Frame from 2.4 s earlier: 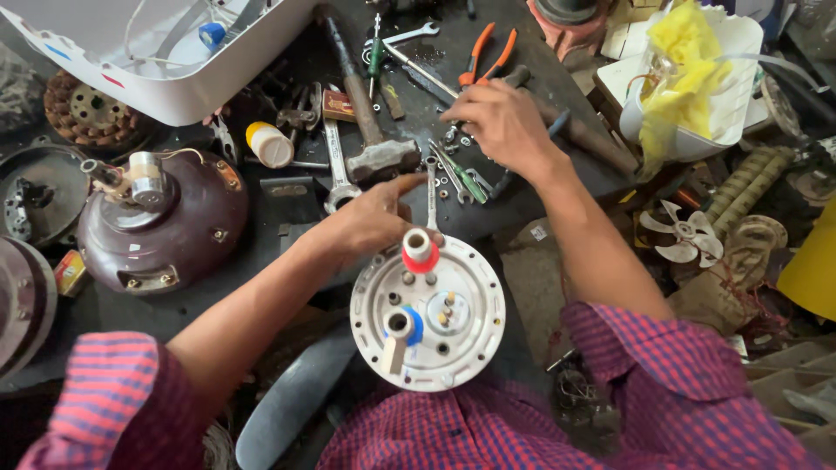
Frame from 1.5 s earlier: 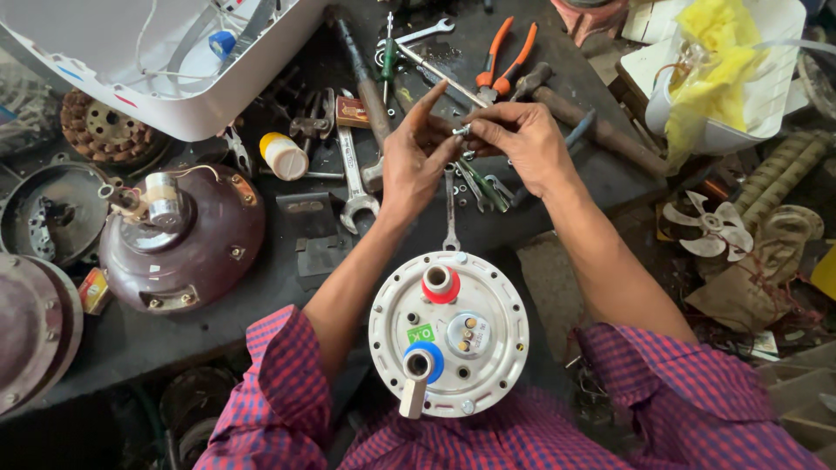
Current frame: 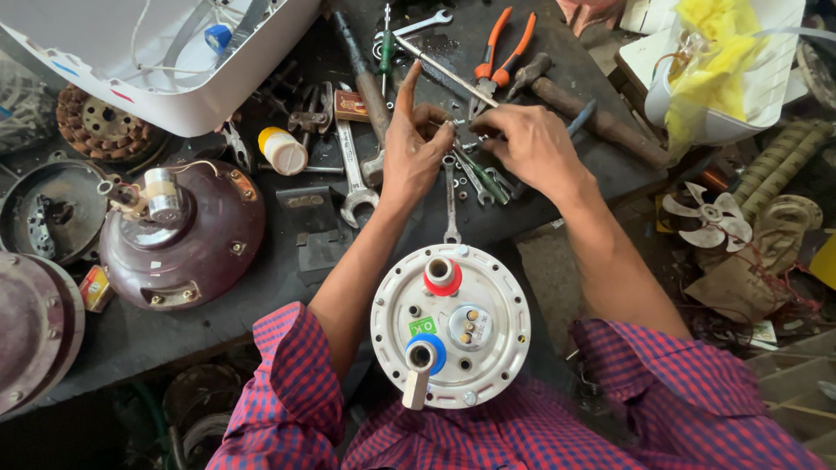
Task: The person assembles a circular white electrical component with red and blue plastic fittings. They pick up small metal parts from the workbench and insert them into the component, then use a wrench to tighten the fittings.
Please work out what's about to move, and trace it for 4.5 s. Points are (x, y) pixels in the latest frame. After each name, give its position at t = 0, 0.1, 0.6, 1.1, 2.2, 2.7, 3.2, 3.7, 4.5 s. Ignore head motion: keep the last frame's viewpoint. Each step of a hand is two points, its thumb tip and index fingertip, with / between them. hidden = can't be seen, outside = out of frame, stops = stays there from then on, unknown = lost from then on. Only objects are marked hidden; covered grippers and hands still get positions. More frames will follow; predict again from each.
round white heater assembly with red and blue fittings: (451, 326) (451, 326) (451, 326) (451, 326) (446, 326) (449, 325) (465, 326) (443, 350) (399, 396)
small steel bolt: (455, 124) (454, 124) (463, 137) (486, 164) (386, 279) (391, 269) (411, 269) (411, 288) (411, 323)
left hand: (449, 128)/(411, 62) (448, 130)/(411, 62) (458, 134)/(430, 74) (385, 259)/(370, 210) (395, 315)/(345, 259) (400, 313)/(339, 265) (411, 312)/(345, 260) (402, 290)/(369, 241) (420, 331)/(415, 228)
right hand: (486, 142)/(478, 119) (479, 138)/(472, 113) (468, 142)/(454, 118) (484, 172)/(482, 155) (397, 285)/(382, 271) (388, 275)/(384, 267) (404, 278)/(405, 268) (449, 262)/(433, 267) (464, 349)/(440, 322)

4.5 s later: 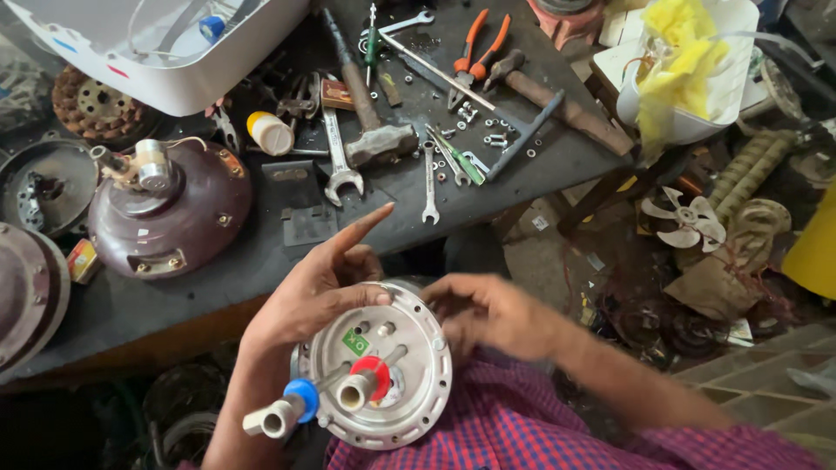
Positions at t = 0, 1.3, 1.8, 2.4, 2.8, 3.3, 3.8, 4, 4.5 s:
round white heater assembly with red and blue fittings: (372, 366) (383, 363) (379, 360) (378, 354) (376, 362) (376, 360) (395, 348) stops
small steel bolt: (388, 298) (381, 294) (370, 291) (368, 288) (370, 294) (368, 293) hidden hidden hidden
left hand: (396, 305)/(394, 206) (376, 305)/(362, 215) (369, 303)/(350, 212) (370, 304)/(350, 210) (368, 305)/(348, 211) (366, 306)/(343, 209) (372, 313)/(348, 218) (372, 310)/(345, 219) (377, 308)/(350, 218)
right hand: (440, 324)/(419, 300) (402, 287)/(387, 267) (402, 276)/(386, 257) (403, 277)/(380, 248) (400, 278)/(373, 247) (394, 273)/(366, 241) (405, 261)/(396, 263) (399, 267)/(390, 267) (401, 268)/(395, 271)

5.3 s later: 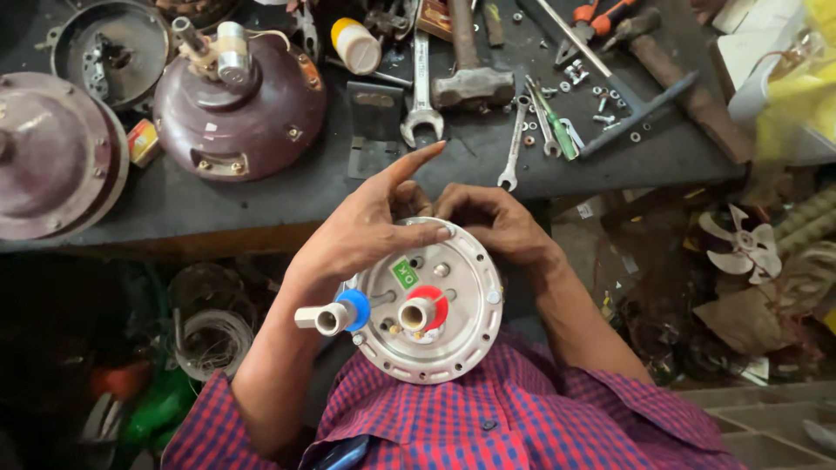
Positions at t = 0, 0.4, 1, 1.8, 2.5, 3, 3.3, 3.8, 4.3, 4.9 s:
round white heater assembly with red and blue fittings: (422, 302) (426, 299) (428, 298) (427, 296) (423, 298) (427, 299) (430, 297) (430, 288) stops
small steel bolt: (447, 232) (451, 232) (453, 229) (451, 227) (450, 228) (454, 229) (457, 227) (452, 215) (453, 216) hidden
left hand: (443, 242)/(442, 148) (449, 241)/(447, 147) (452, 238)/(448, 144) (453, 233)/(448, 141) (446, 234)/(453, 136) (450, 236)/(467, 138) (452, 233)/(473, 137) (452, 220)/(460, 147) (450, 223)/(457, 158) (443, 216)/(448, 155)
right hand: (455, 235)/(446, 229) (463, 231)/(449, 235) (458, 234)/(449, 228) (468, 234)/(451, 226) (457, 233)/(452, 226) (461, 231)/(450, 230) (465, 230)/(455, 227) (520, 221)/(510, 201) (576, 227)/(577, 203) (745, 199)/(760, 169)

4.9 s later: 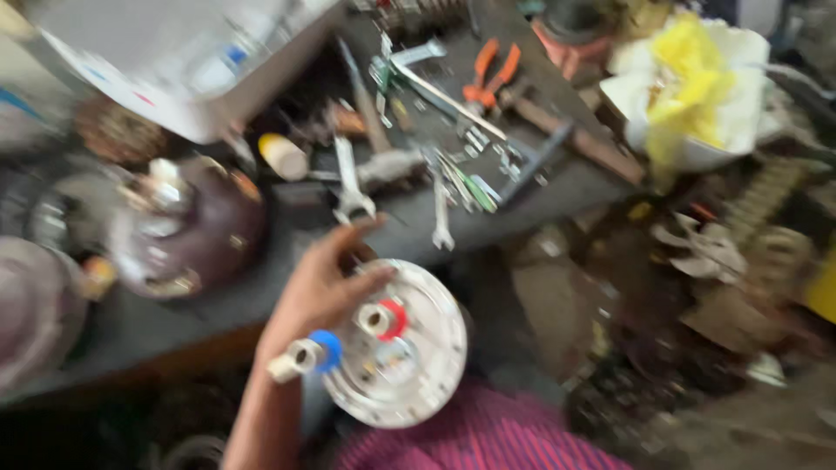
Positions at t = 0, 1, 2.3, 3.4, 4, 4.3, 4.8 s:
round white heater assembly with red and blue fittings: (393, 345) (444, 343) (422, 276) (421, 284) (417, 283) (417, 284) (412, 300)
left hand: (386, 274)/(378, 220) (503, 320)/(521, 238) (474, 260)/(496, 235) (477, 266)/(497, 236) (476, 267)/(498, 236) (475, 270)/(496, 238) (472, 275)/(495, 242)
right hand: (613, 199)/(615, 173) (510, 179)/(504, 153) (584, 147)/(585, 122) (429, 151)/(429, 137) (430, 169)/(423, 161) (426, 174)/(428, 163) (420, 175)/(418, 163)

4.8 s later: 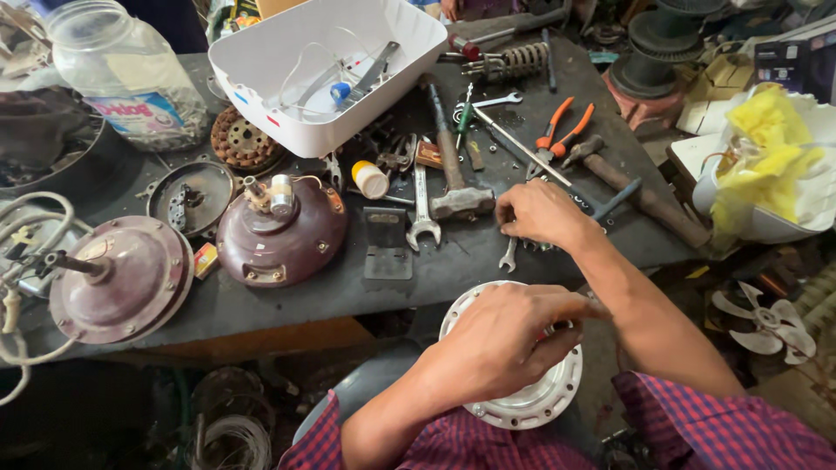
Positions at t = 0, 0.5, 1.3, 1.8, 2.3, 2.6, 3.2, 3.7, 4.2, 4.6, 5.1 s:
round white heater assembly with red and blue fittings: (511, 355) (511, 353) (513, 350) (513, 352) (516, 353) (514, 358) (526, 357) (528, 355) (528, 350) (526, 348) (527, 355)
small steel bolt: hidden hidden hidden hidden (540, 181) (562, 222) (476, 305) (467, 316) (467, 318) (467, 320) (466, 328)
left hand: (575, 342)/(602, 315) (576, 337)/(597, 311) (575, 330)/(600, 304) (574, 337)/(599, 309) (578, 349)/(601, 293) (485, 323)/(476, 255) (480, 345)/(455, 273) (480, 340)/(448, 269) (476, 339)/(441, 269) (477, 328)/(411, 279) (473, 336)/(403, 283)
right hand: (504, 230)/(504, 218) (506, 225)/(506, 216) (511, 203)/(510, 194) (527, 184)/(529, 177) (541, 180)/(545, 183) (564, 222)/(568, 221) (489, 315)/(469, 301) (487, 331)/(480, 314) (483, 325)/(482, 303) (468, 322)/(457, 304) (469, 329)/(462, 317)

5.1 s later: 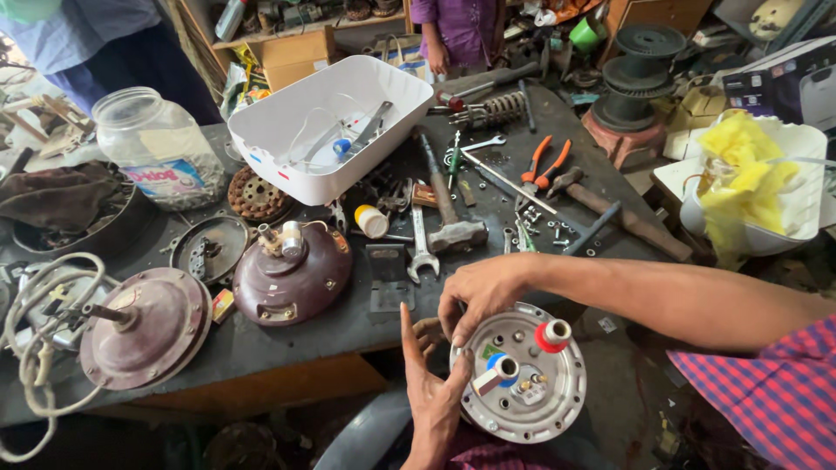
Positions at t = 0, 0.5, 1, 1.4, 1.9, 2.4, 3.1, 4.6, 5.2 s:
left hand: (468, 356)/(402, 308) (471, 348)/(416, 302) (469, 346)/(417, 299) (471, 350)/(418, 300) (480, 356)/(422, 301) (480, 352)/(422, 299) stops
right hand: (463, 347)/(457, 338) (476, 343)/(465, 315) (472, 335)/(474, 316) (471, 341)/(478, 316) (482, 334)/(476, 317) (477, 334)/(481, 317) (482, 337)/(487, 318) (466, 343)/(483, 322) (472, 338)/(495, 310)

